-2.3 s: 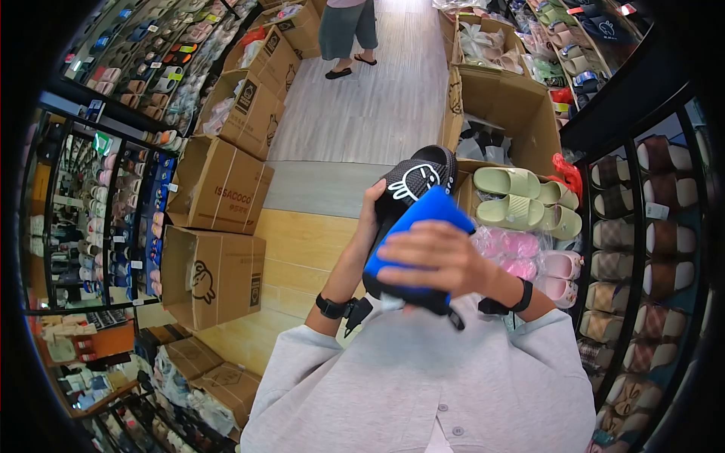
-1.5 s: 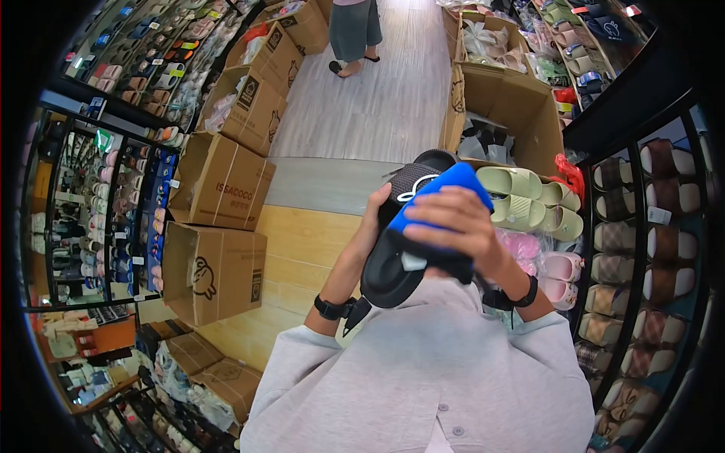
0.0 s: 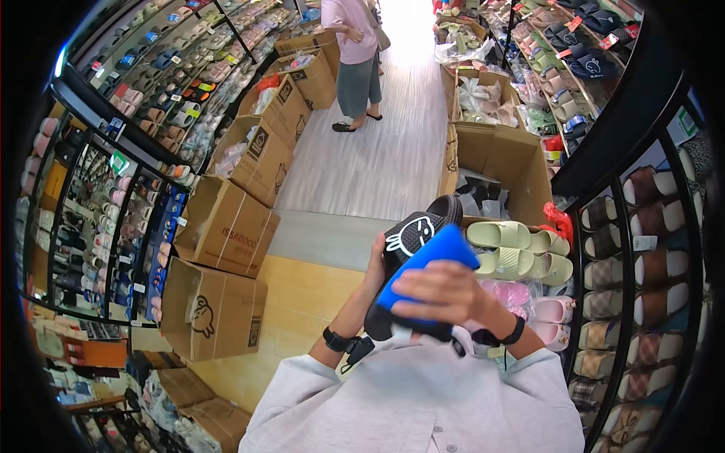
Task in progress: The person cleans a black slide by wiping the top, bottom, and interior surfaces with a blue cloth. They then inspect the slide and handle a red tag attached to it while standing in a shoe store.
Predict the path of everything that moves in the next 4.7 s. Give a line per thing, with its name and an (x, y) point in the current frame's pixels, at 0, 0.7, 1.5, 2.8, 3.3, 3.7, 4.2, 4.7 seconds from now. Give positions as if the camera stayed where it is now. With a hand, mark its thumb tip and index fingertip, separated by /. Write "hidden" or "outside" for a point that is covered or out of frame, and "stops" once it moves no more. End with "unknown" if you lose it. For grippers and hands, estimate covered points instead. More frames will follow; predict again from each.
black slide with white rabbit print: (404, 254) (402, 252) (395, 259) (397, 273) (386, 269) (393, 260) (395, 281) (391, 263)
blue cleaning cloth: (431, 274) (423, 289) (399, 309) (446, 246) (434, 255) (416, 276) (443, 245) (418, 277)
left hand: (378, 226)/(421, 233) (366, 230)/(410, 228) (356, 232)/(397, 230) (367, 244)/(404, 242) (361, 243)/(398, 246) (369, 246)/(406, 250) (363, 253)/(401, 255) (366, 247)/(403, 249)
right hand: (412, 322)/(397, 302) (403, 337)/(386, 324) (387, 342)/(368, 339) (412, 283)/(417, 244) (412, 307)/(405, 274) (386, 323)/(382, 297) (414, 279)/(420, 243) (401, 317)/(388, 303)

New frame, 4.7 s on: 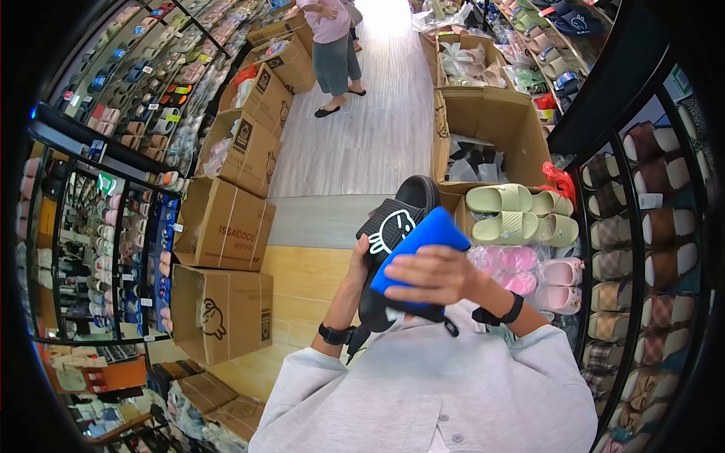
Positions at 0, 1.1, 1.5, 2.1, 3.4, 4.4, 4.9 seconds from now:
black slide with white rabbit print: (390, 241) (396, 236) (384, 249) (394, 230) (434, 224) (362, 272) (366, 276)
blue cleaning cloth: (420, 255) (423, 253) (438, 216) (452, 198) (526, 182) (385, 253) (335, 341)
left hand: (361, 228)/(401, 225) (365, 217)/(408, 217) (352, 212)/(398, 211) (375, 189)/(420, 200) (409, 169)/(442, 193) (338, 241)/(374, 245) (340, 291)/(376, 293)
right hand: (406, 299)/(390, 286) (402, 304)/(387, 283) (414, 264)/(406, 240) (439, 228)/(420, 215) (527, 184)/(516, 158) (350, 302)/(344, 275) (323, 364)/(300, 352)

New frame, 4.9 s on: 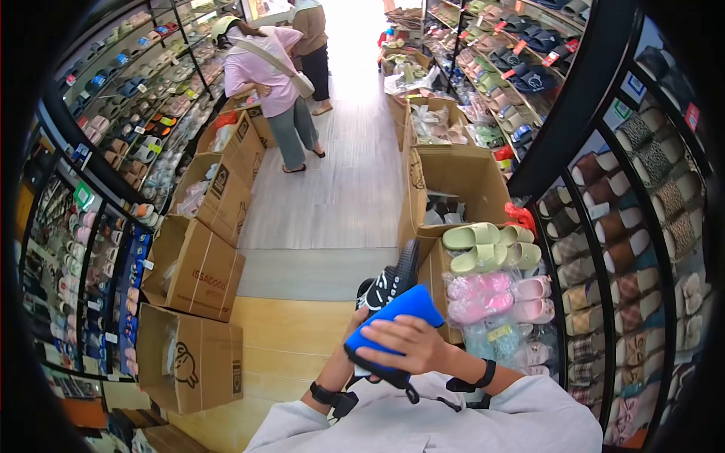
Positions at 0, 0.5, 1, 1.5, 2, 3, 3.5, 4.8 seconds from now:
black slide with white rabbit print: (384, 294) (404, 289) (430, 294) (451, 285) (425, 276) (383, 265) (393, 252) (411, 265)
blue cleaning cloth: (394, 330) (450, 308) (468, 321) (468, 322) (465, 285) (376, 314) (392, 291) (433, 286)
left hand: (364, 308)/(391, 312) (385, 298)/(409, 296) (405, 296)/(437, 301) (426, 286)/(455, 295) (399, 266)/(435, 280) (350, 257)/(392, 267) (360, 249)/(399, 255) (380, 267)/(413, 282)
right hand: (381, 358)/(361, 347) (437, 335)/(418, 330) (461, 345)/(446, 344) (455, 345)/(441, 343) (426, 318)/(435, 293) (368, 336)/(340, 338) (371, 316)/(353, 303) (408, 308)/(394, 301)

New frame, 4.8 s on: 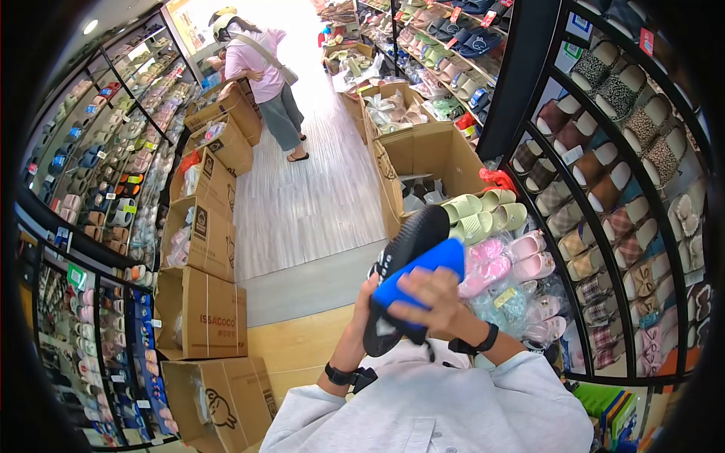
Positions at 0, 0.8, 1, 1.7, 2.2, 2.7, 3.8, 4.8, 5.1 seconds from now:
black slide with white rabbit print: (397, 263) (401, 275) (400, 273) (397, 277) (405, 285) (400, 280) (388, 301) (392, 285) (392, 293)
blue cleaning cloth: (419, 281) (404, 320) (419, 304) (430, 293) (407, 330) (415, 313) (435, 267) (397, 331) (433, 263)
left hand: (367, 273)/(403, 277) (360, 277)/(398, 277) (362, 284)/(398, 281) (368, 287)/(399, 286) (364, 285)/(405, 284) (367, 292)/(400, 291) (356, 299)/(388, 299) (351, 290)/(397, 290) (360, 290)/(395, 288)
right hand: (402, 307)/(386, 305) (394, 343)/(372, 344) (411, 333)/(386, 333) (418, 320)/(400, 316) (399, 355)/(379, 362) (397, 335)/(382, 339) (415, 297)/(408, 284) (393, 354)/(368, 360) (409, 303)/(402, 285)

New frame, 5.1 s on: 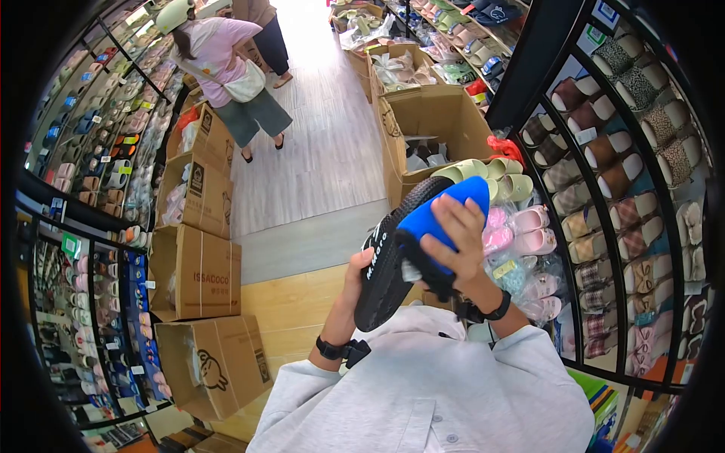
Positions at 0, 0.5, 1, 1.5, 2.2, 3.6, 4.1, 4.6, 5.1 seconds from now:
black slide with white rabbit print: (392, 253) (388, 251) (386, 236) (379, 229) (373, 229) (358, 233) (357, 231) (357, 234) (374, 250)
blue cleaning cloth: (443, 221) (436, 218) (391, 285) (385, 278) (381, 290) (384, 268) (380, 275) (392, 253) (417, 227)
left hand: (359, 246)/(395, 247) (356, 246)/(390, 248) (346, 234)/(389, 232) (334, 224)/(383, 221) (330, 226)/(379, 218) (314, 234)/(360, 221) (310, 231)/(356, 218) (321, 231)/(364, 220) (342, 238)/(380, 233)
right hand: (413, 264)/(408, 242) (413, 258)/(408, 235) (384, 308)/(361, 315) (377, 302)/(353, 307) (369, 315)/(352, 326) (377, 293)/(359, 291) (373, 300)/(353, 293) (378, 282)/(364, 262) (391, 254)/(396, 217)

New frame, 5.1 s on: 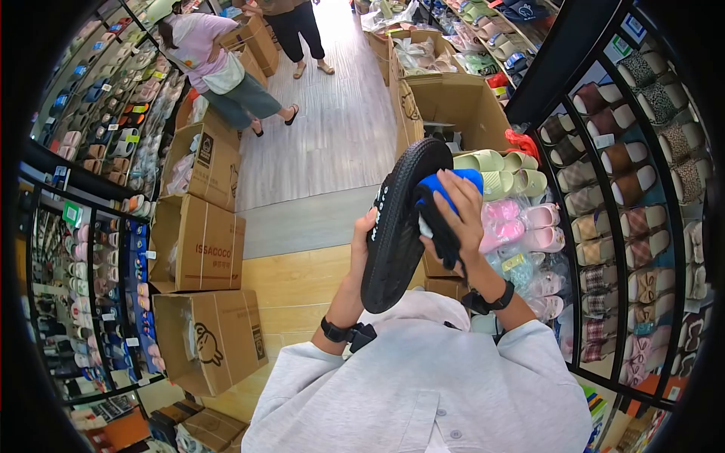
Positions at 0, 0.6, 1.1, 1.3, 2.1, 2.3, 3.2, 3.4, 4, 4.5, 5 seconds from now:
black slide with white rabbit print: (398, 226) (397, 238) (392, 236) (397, 257) (388, 272) (377, 283) (304, 350) (303, 322) (285, 339) (293, 341) (286, 329)
blue cleaning cloth: (447, 205) (454, 208) (430, 243) (448, 220) (395, 320) (379, 335) (301, 360) (293, 383) (287, 387) (294, 387) (282, 379)
left hand: (366, 211)/(405, 209) (366, 222)/(402, 227) (371, 226)/(403, 230) (380, 234)/(409, 237) (357, 271)/(391, 269) (344, 280)/(381, 282) (278, 338)/(300, 321) (270, 329)/(302, 324) (248, 340)/(290, 335) (256, 337)/(293, 331) (257, 337)/(290, 337)
right hand: (417, 231)/(427, 192) (423, 231)/(430, 199) (418, 270)/(396, 275) (418, 260)/(413, 235) (386, 339)/(366, 345) (372, 350)/(347, 362) (298, 374)/(269, 371) (293, 395)/(271, 404) (289, 399)/(267, 405) (292, 401)/(271, 408) (280, 392)/(258, 390)

